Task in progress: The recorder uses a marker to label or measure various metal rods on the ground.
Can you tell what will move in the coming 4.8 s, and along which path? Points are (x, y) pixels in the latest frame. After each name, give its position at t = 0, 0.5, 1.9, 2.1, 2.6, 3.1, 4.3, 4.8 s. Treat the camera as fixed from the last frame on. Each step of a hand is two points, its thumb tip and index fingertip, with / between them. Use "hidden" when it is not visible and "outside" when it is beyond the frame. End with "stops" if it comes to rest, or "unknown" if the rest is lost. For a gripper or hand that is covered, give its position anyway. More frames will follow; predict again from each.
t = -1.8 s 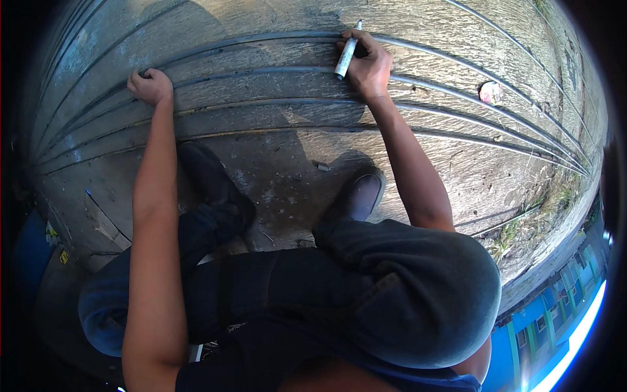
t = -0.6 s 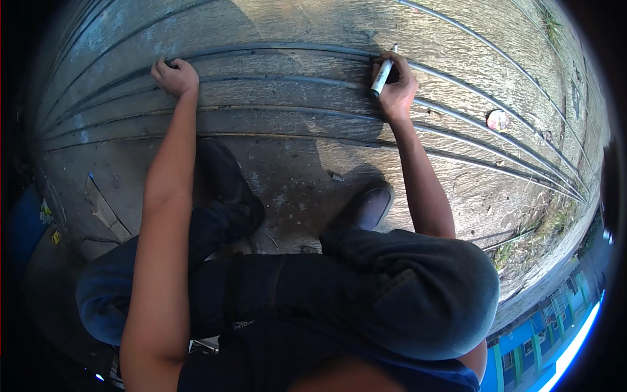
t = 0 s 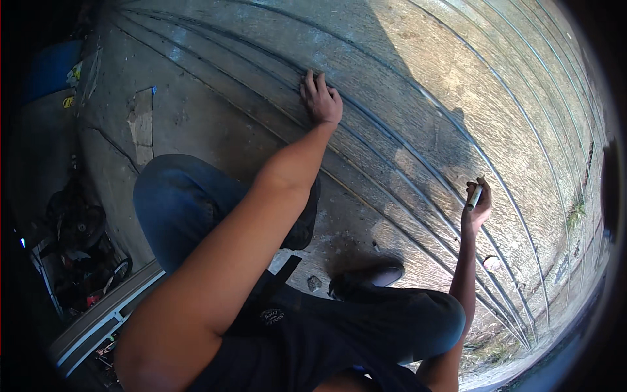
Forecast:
white marker pen: (476, 195) (416, 160) outside (121, 3) (156, 8) (205, 5) (205, 12) (203, 10)
long steel rod: (397, 135) (358, 119) (358, 119) (358, 119) (358, 119) (358, 119) (201, 17) (201, 16)
shorter steel rod: (395, 138) (356, 122) (356, 122) (356, 122) (356, 122) (356, 122) (201, 19) (200, 18)
left hand: (326, 87)/(321, 72) (251, 110)/(259, 99) (82, 48)/(89, 43) (103, 31)/(108, 28) (147, 9)/(153, 6) (193, 19)/(196, 12) (198, 22)/(199, 15) (198, 22)/(199, 14)
right hand: (472, 185)/(477, 178) (385, 147)/(388, 138) (110, 8)/(120, 11) (119, 5)/(126, 8) (156, 5)/(157, 12) (200, 6)/(205, 9) (201, 12)/(205, 8) (198, 14)/(200, 14)

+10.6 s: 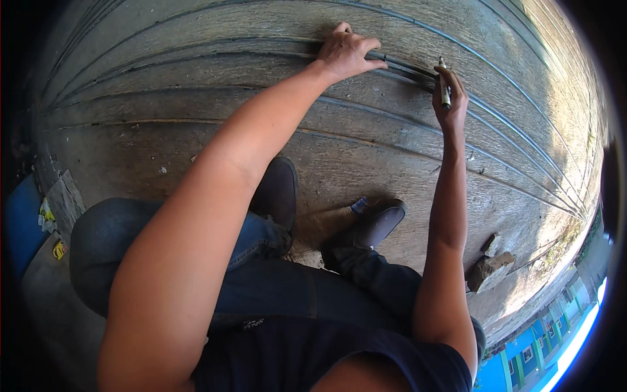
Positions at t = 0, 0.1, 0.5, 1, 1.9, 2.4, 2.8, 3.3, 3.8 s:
white marker pen: (444, 84) (444, 84) (440, 83) (435, 84) (471, 91) (485, 104) (481, 95) (462, 96) (464, 97)
long steel rod: (407, 66) (411, 67) (409, 67) (410, 66) (425, 73) stops
shorter steel rod: (407, 70) (410, 71) (407, 71) (409, 70) (423, 77) stops
left hand: (384, 69)/(375, 48) (386, 68)/(380, 52) (383, 63)/(374, 60) (383, 64)/(375, 58) (380, 58)/(375, 57) (379, 62)/(378, 57) (377, 57)/(374, 57) (378, 64)/(375, 60) (378, 65)/(377, 59)
right hand: (440, 81)/(439, 67) (442, 83)/(439, 67) (436, 81)/(436, 65) (431, 86)/(436, 66) (463, 87)/(482, 81) (475, 92)/(491, 102) (476, 93)/(493, 88) (457, 102)/(466, 83) (458, 101)/(467, 83)

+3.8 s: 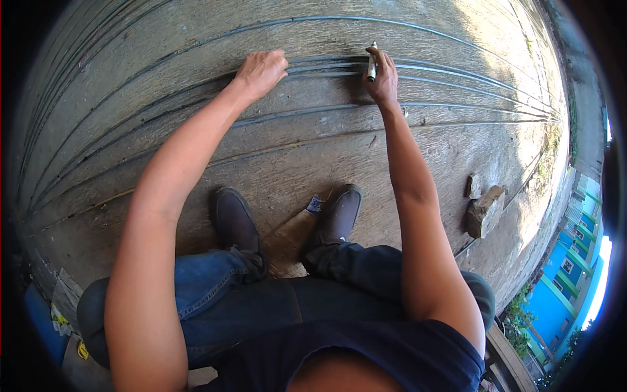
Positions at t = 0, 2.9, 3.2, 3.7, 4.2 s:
white marker pen: (372, 63) (254, 79) (249, 81) (253, 92) (250, 108)
long steel rod: (326, 57) (174, 98) (165, 103) (163, 103) (195, 88)
shorter steel rod: (326, 66) (176, 104) (169, 110) (168, 116) (167, 129)
left hand: (281, 73)/(278, 68) (131, 145)/(127, 131) (129, 142)/(127, 130) (130, 149)/(130, 140) (130, 161)/(131, 152)
right hand: (369, 69)/(369, 49) (260, 76)/(249, 66) (255, 81)/(244, 68) (260, 91)/(249, 77) (259, 108)/(243, 96)

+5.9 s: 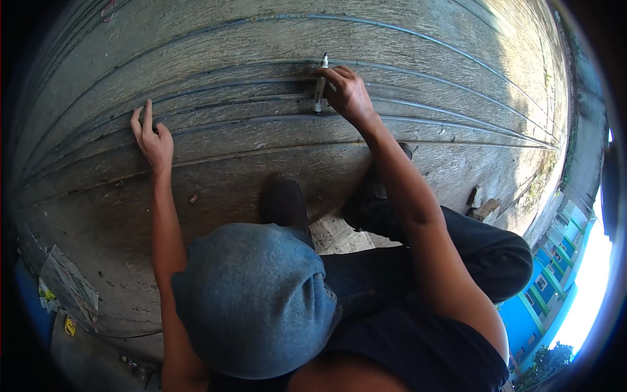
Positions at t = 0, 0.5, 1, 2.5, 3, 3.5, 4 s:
white marker pen: (320, 83) (265, 59) (362, 77) (353, 74) stops
shorter steel rod: (245, 83) (221, 81) (270, 66) (286, 65) stops
left hand: (154, 125)/(150, 97) (156, 123)/(150, 100) (153, 120)/(142, 100) (182, 88)/(179, 80) (193, 85)/(191, 78) stops
right hand: (327, 83)/(316, 69) (269, 59)/(266, 41) (365, 79)/(372, 66) (355, 75)/(364, 62) stops

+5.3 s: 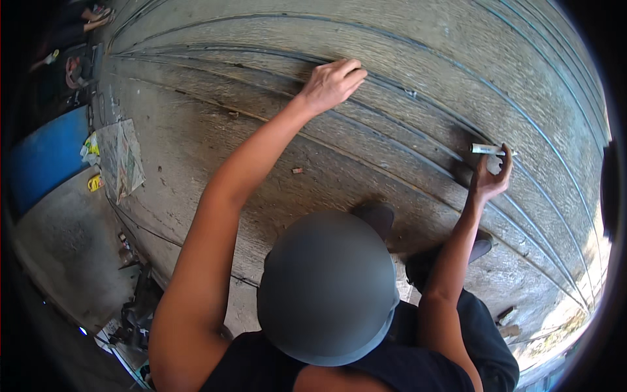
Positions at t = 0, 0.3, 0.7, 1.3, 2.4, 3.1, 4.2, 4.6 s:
white marker pen: (492, 150) (459, 118) (440, 86) hidden (84, 103) (111, 65) (161, 45) (167, 51)
long steel rod: (426, 99) (426, 99) (426, 99) (426, 99) (426, 99) (426, 99) (426, 99) (166, 51)
shorter steel rod: (424, 103) (372, 83) (354, 76) (367, 102) (367, 102) (367, 102) (367, 102) (164, 54)
left hand: (362, 81)/(364, 73) (308, 66)/(306, 54) (300, 64)/(299, 51) (203, 88)/(203, 76) (51, 159)/(56, 153) (79, 96)/(81, 95) (147, 61)/(150, 57) (163, 59)/(164, 50)
right hand: (488, 151)/(505, 144) (457, 122)/(470, 105) (438, 88)/(448, 70) unknown

